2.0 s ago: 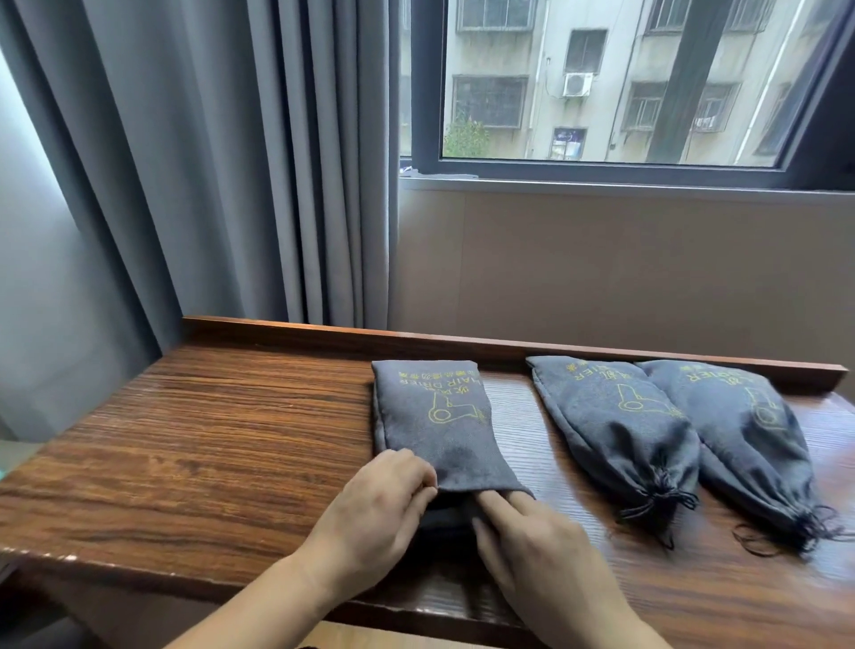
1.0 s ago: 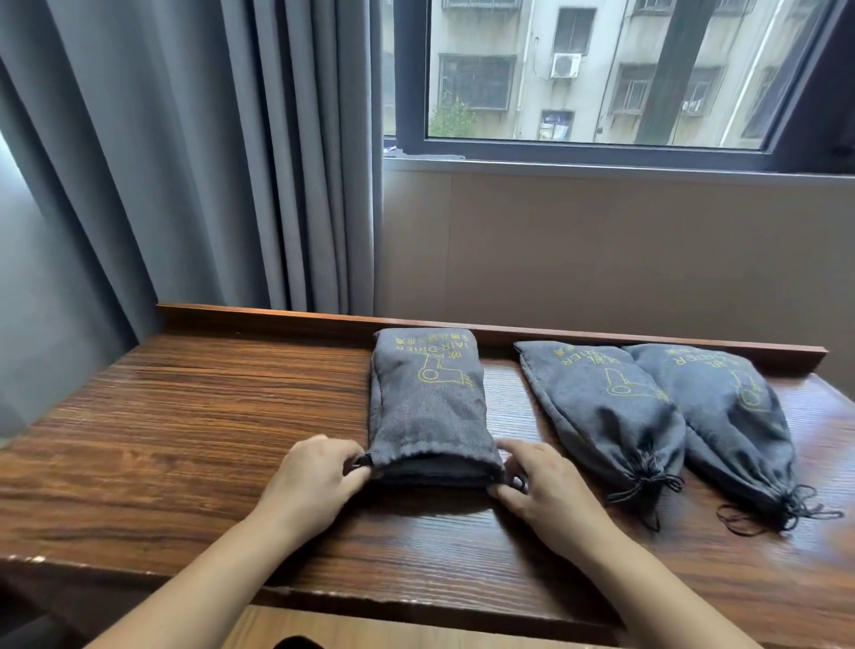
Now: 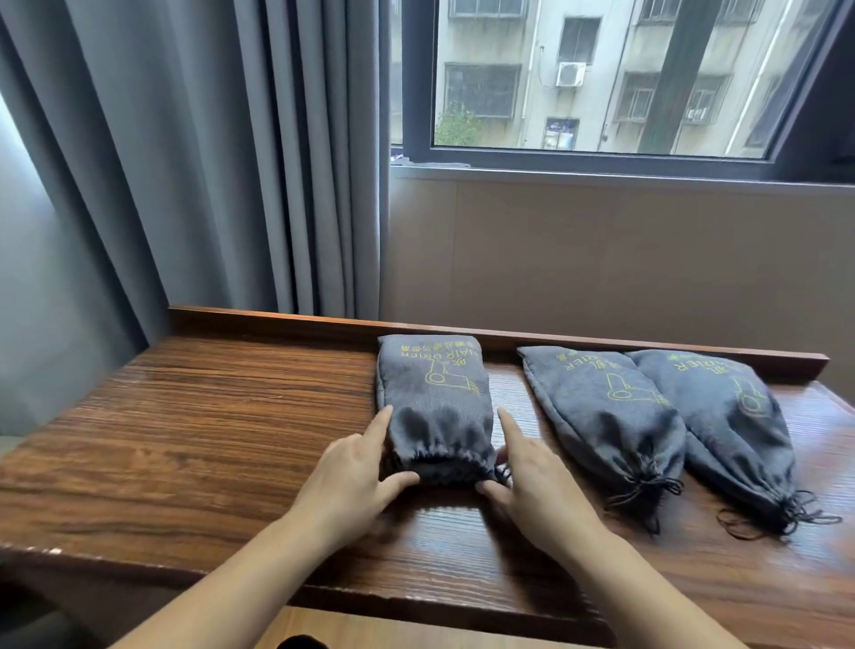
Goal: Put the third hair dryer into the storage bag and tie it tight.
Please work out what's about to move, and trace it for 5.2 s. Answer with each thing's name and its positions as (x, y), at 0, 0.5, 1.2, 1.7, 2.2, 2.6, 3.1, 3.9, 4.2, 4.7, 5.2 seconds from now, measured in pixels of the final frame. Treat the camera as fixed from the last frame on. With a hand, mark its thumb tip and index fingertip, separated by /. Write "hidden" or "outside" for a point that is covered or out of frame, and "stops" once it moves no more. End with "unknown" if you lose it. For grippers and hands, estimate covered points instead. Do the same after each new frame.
gray drawstring hair dryer bag: (436, 401) (435, 402) (434, 397) (425, 372) (446, 423) (472, 434) (475, 427) (461, 384) (463, 396) (463, 405) (465, 407)
left hand: (416, 471)/(388, 398) (338, 454)/(352, 445) (392, 454)/(393, 431) (333, 333)/(328, 350) (374, 454)/(365, 479) (408, 525)/(400, 479) (441, 505)/(442, 504) (452, 440)/(435, 446) (434, 455)/(406, 461) (439, 496)/(423, 498) (465, 488)/(467, 494)
right hand: (475, 480)/(499, 404) (499, 483)/(509, 482) (487, 457)/(505, 472) (538, 331)/(542, 354) (542, 484)/(560, 509) (515, 539)/(541, 523) (478, 521)/(497, 501) (484, 445)/(498, 445) (481, 461)/(519, 477) (500, 481)/(516, 512) (454, 541)/(473, 559)

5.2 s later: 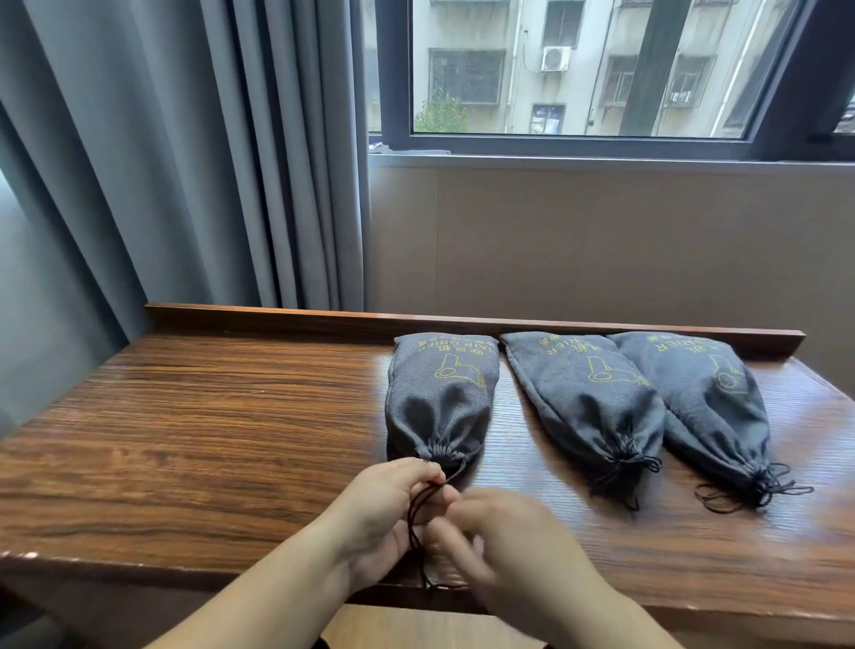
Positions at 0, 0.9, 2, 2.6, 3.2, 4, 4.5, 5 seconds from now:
left hand: (444, 474)/(445, 480) (424, 479)/(425, 489) (433, 489)/(439, 501) (429, 464)/(436, 476) (398, 463)/(399, 474) (428, 467)/(419, 482) (425, 471)/(416, 488) (453, 484)/(459, 493)
right hand: (430, 526)/(451, 544) (487, 451)/(475, 442) (472, 474)/(434, 467) (444, 488)/(461, 419) (503, 461)/(524, 477) (464, 471)/(482, 477) (479, 473)/(489, 500) (455, 500)/(472, 519)

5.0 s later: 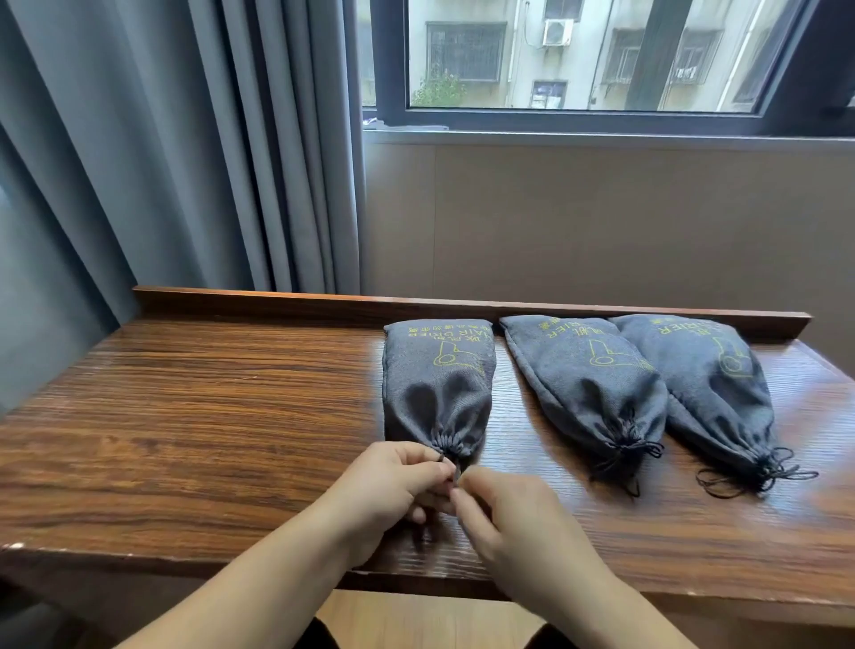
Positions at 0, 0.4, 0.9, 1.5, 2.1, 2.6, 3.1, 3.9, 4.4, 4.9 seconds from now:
left hand: (451, 472)/(457, 480) (442, 464)/(449, 466) (434, 455)/(440, 462) (431, 467)/(433, 471) (408, 461)/(432, 460) (433, 469)/(438, 464) (428, 478)/(429, 475) (393, 439)/(391, 447) (387, 426)/(393, 434) (419, 414)/(428, 418)
right hand: (452, 488)/(470, 507) (459, 481)/(476, 479) (451, 480)/(452, 479) (434, 462)/(432, 465) (433, 461)/(438, 477) (436, 470)/(438, 477) (442, 483)/(439, 479) (468, 466)/(482, 483) (487, 457)/(498, 485) (503, 446)/(514, 473)

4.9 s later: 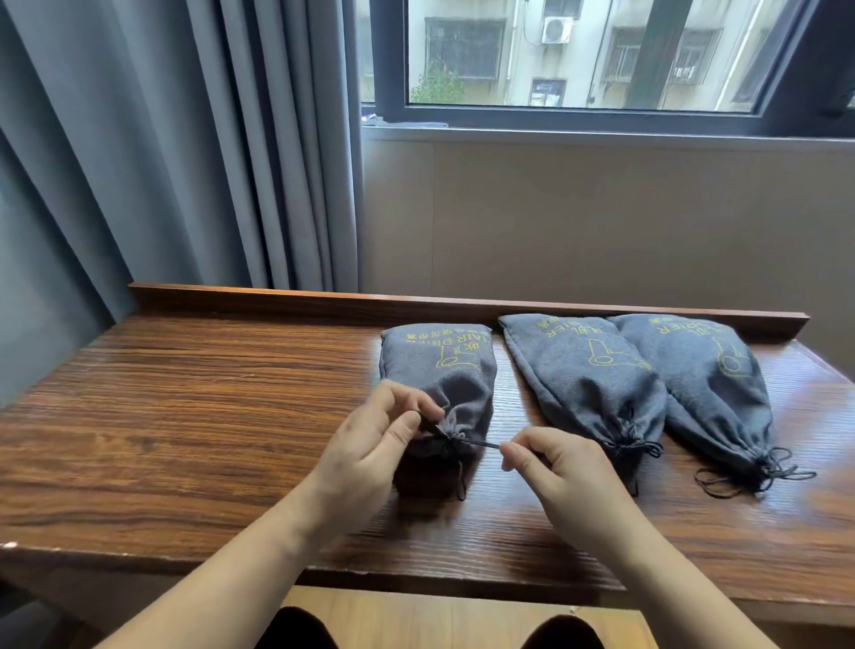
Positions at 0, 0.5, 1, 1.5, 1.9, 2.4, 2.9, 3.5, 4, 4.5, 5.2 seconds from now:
left hand: (419, 413)/(428, 418) (405, 447)/(401, 428) (428, 480)/(416, 479) (398, 445)/(389, 460) (418, 454)/(415, 445) (471, 437)/(482, 442) (454, 443)/(475, 457) (452, 440)/(470, 446) (451, 445)/(466, 451) (449, 439)/(462, 451) (456, 457)/(465, 448)
right hand: (503, 446)/(513, 473) (492, 457)/(498, 483) (492, 461)/(498, 485) (506, 452)/(507, 474) (509, 453)/(513, 477) (489, 472)/(503, 495) (507, 394)/(500, 378) (469, 460)/(464, 459) (471, 465)/(458, 453) (458, 471)/(448, 464) (461, 464)/(458, 475)

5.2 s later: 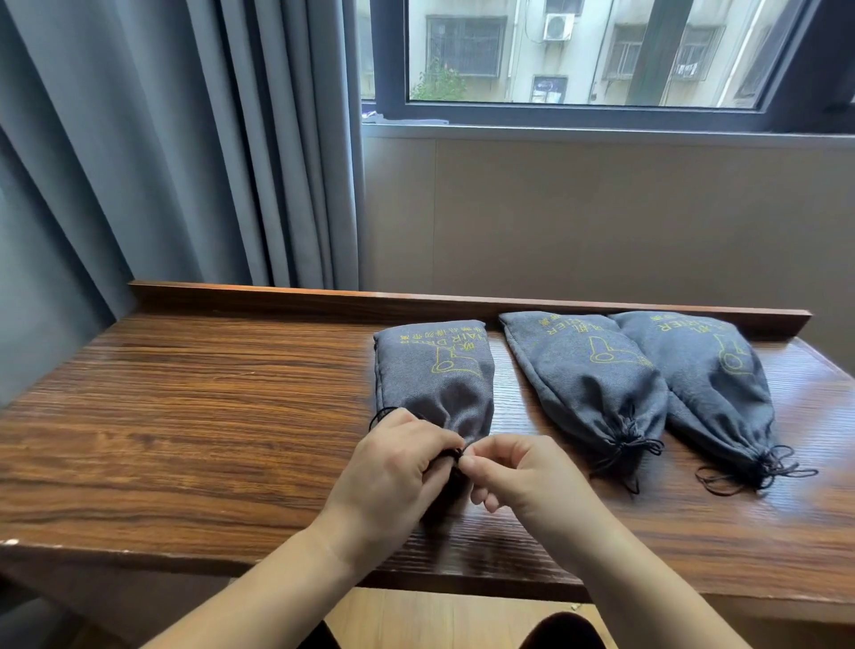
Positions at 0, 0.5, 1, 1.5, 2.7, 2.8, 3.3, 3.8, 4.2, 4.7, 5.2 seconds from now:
gray drawstring hair dryer bag: (434, 383) (434, 383) (434, 383) (435, 390) (435, 394) (438, 394) stops
left hand: (456, 454)/(464, 445) (451, 470)/(450, 467) (445, 456)/(448, 455) (410, 480)/(398, 497) (418, 450)/(401, 451) (415, 451)/(409, 456) (426, 459)/(424, 468) (429, 496)/(418, 501) (431, 506)/(411, 517) (412, 498)/(413, 494) (442, 508)/(427, 507)
right hand: (460, 462)/(458, 472) (456, 456)/(457, 461) (455, 460)/(452, 470) (466, 461)/(473, 467) (463, 465)/(469, 471) (459, 468)/(465, 475) (467, 451)/(472, 459) (474, 454)/(475, 464) (473, 462)/(475, 476) stops

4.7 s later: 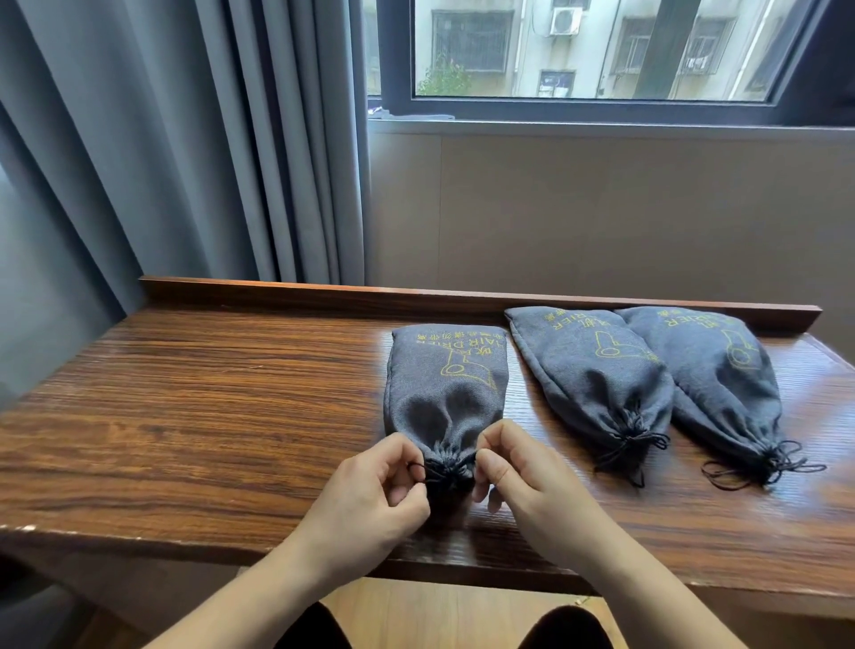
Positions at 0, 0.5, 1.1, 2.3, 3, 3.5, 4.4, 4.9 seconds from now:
gray drawstring hair dryer bag: (446, 392) (445, 392) (446, 394) (457, 367) (466, 307) (463, 316) (452, 323) (442, 324)
gray drawstring hair dryer bag: (597, 368) (597, 368) (597, 368) (597, 368) (591, 329) (566, 347) (542, 340) (523, 337)
gray drawstring hair dryer bag: (719, 372) (719, 372) (719, 372) (719, 372) (719, 372) (719, 372) (642, 364) (600, 353)
left hand: (418, 489)/(419, 485) (448, 499)/(433, 498) (447, 486)/(423, 506) (460, 350)/(467, 320) (490, 339)/(469, 299) (487, 363)/(472, 298) (472, 368)/(457, 309) (454, 366)/(444, 310)
right hand: (479, 453)/(482, 469) (479, 452)/(482, 469) (494, 441)/(500, 453) (456, 370)/(474, 317) (513, 319)/(522, 302) (537, 353)/(557, 304) (613, 341)/(657, 308) (558, 359)/(594, 295)

